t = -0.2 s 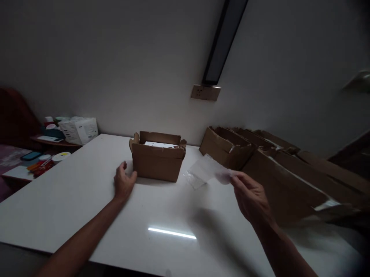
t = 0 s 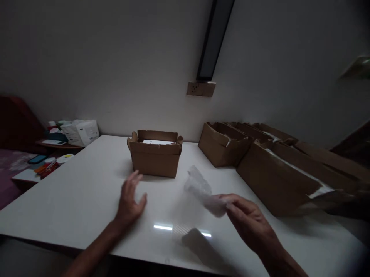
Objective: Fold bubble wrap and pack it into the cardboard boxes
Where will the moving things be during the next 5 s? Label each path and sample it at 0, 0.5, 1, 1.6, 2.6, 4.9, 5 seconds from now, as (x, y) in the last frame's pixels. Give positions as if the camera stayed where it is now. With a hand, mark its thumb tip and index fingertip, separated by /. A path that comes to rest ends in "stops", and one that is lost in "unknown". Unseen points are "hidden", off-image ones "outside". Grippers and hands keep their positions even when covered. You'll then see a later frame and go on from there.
open cardboard box with white carton inside: (155, 155) (155, 155) (155, 155) (155, 155) (155, 155) (165, 193) (162, 195)
bubble wrap strip: (202, 191) (183, 234) (180, 229) (179, 222) (177, 225) (190, 185) (169, 185)
left hand: (143, 192)/(140, 175) (168, 271)/(175, 270) (167, 250)/(171, 252) (166, 245)/(166, 214) (162, 238)/(168, 219) (132, 206)/(145, 203) (136, 206)/(147, 203)
right hand: (225, 203)/(215, 202) (205, 249)/(189, 248) (204, 210)/(197, 205) (188, 260)/(178, 244) (188, 241)/(180, 231) (198, 192)/(195, 179) (170, 188)/(172, 186)

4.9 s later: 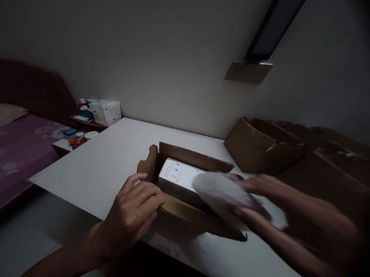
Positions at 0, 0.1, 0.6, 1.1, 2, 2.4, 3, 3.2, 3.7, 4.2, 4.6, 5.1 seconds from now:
open cardboard box with white carton inside: (188, 194) (183, 195) (180, 193) (188, 191) (194, 185) (179, 191) (267, 226) (301, 238) (317, 217) (318, 207) (305, 201) (309, 205)
bubble wrap strip: (228, 196) (198, 188) (184, 190) (181, 189) (183, 194) (183, 196) hidden hidden hidden hidden hidden hidden
left hand: (152, 201)/(167, 201) (156, 202)/(169, 202) (160, 199)/(169, 200) (163, 196)/(173, 193) (163, 186)/(160, 169) (143, 192)/(137, 183) (210, 207)/(212, 189) (234, 207)/(237, 189) (261, 198)/(257, 186) (262, 218)/(261, 193) (258, 215)/(257, 187) (259, 216)/(263, 190)
right hand: (239, 209)/(235, 190) (201, 194)/(201, 190) (192, 191)/(202, 199) (196, 192)/(200, 200) (215, 212)/(212, 201) (215, 222)/(210, 208) outside/(291, 270) outside (298, 272)/(344, 266) (284, 258)/(315, 245) outside (290, 176)/(279, 174)

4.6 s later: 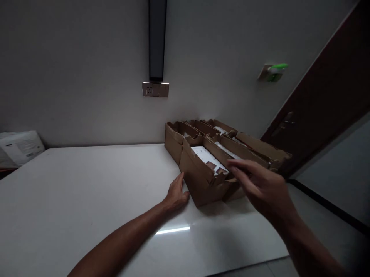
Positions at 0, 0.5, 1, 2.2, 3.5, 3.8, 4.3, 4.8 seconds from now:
bubble wrap strip: hidden hidden (207, 145) (159, 171) (142, 161) (157, 159) (141, 141) (125, 129)
small folded bubble wrap piece: hidden hidden hidden (180, 125) (152, 150) hidden hidden hidden
long creased bubble wrap strip: hidden hidden hidden hidden hidden hidden (187, 107) (143, 134)
left hand: (187, 194)/(183, 172) (187, 195)/(187, 173) (183, 172)/(176, 159) (157, 167)/(158, 166) (143, 161)/(142, 160) (156, 162)/(158, 156) (148, 141)/(147, 142) (136, 136)/(130, 133)
right hand: (232, 168)/(226, 163) (195, 157)/(191, 157) (210, 135)/(207, 140) (181, 120)/(181, 119) (196, 134)/(196, 135) (191, 132)/(191, 134) (193, 111)/(188, 109) (214, 140)/(216, 142)

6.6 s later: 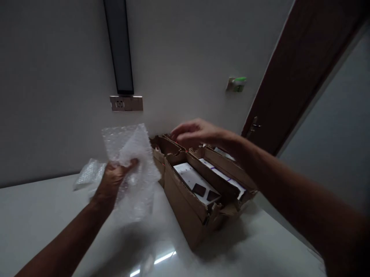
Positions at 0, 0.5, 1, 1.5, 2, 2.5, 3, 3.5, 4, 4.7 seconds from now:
open cardboard box with white carton inside: (194, 199) (194, 199) (194, 199) (194, 199) (194, 199) (194, 199) (194, 199) (184, 194) outside (55, 233)
bunch of flat bubble wrap sheets: (132, 169) (109, 198) (96, 200) (68, 183) (67, 186) (96, 176) (91, 177) stops
left hand: (139, 159)/(134, 162) (116, 193)/(112, 195) (109, 188)/(107, 190) (74, 181)/(73, 174) (47, 219)/(51, 207) (46, 218)/(54, 208) (44, 219)/(54, 211) (50, 214)/(49, 210) outside outside/(8, 263)

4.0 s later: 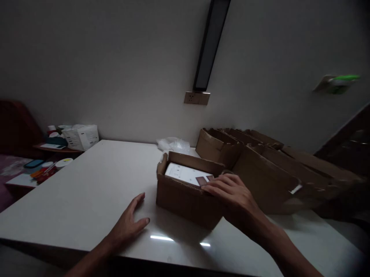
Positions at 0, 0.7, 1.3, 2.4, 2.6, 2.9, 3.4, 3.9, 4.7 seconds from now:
open cardboard box with white carton inside: (190, 191) (157, 169) (158, 164) (158, 162) stops
long creased bubble wrap strip: hidden hidden hidden (203, 192) (208, 191) (197, 211) (196, 212) (196, 212) (197, 219)
bunch of flat bubble wrap sheets: (174, 145) (174, 145) (178, 143) (213, 188) (226, 194) stops
left hand: (145, 217)/(144, 193) (147, 185)/(139, 174) (145, 179)/(140, 172) (141, 181)/(137, 171) (140, 181)/(137, 171) (141, 182)/(138, 171) (141, 177)/(139, 167) (134, 180)/(132, 169) (188, 252)/(194, 244)
right hand: (211, 194)/(203, 191) (176, 186)/(175, 175) (190, 162)/(186, 155) (211, 189)/(212, 179) (211, 175)/(209, 169) (211, 201)/(211, 196) (181, 180)/(178, 168) (214, 195)/(211, 189) (217, 234)/(210, 241)

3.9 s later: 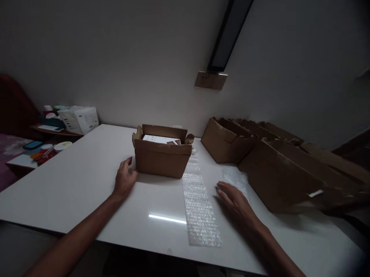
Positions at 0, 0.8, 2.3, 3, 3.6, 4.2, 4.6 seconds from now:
long creased bubble wrap strip: (199, 206) (202, 216) (194, 210) (194, 210) (193, 209) (188, 210) (189, 213)
left hand: (135, 170)/(133, 158) (190, 249)/(198, 242) outside unknown
right hand: (219, 191)/(216, 184) (223, 235)/(215, 240) (203, 237)/(196, 226) (204, 237)/(197, 225) (206, 238)/(197, 224) (197, 236)/(190, 229) (204, 227)/(199, 212)

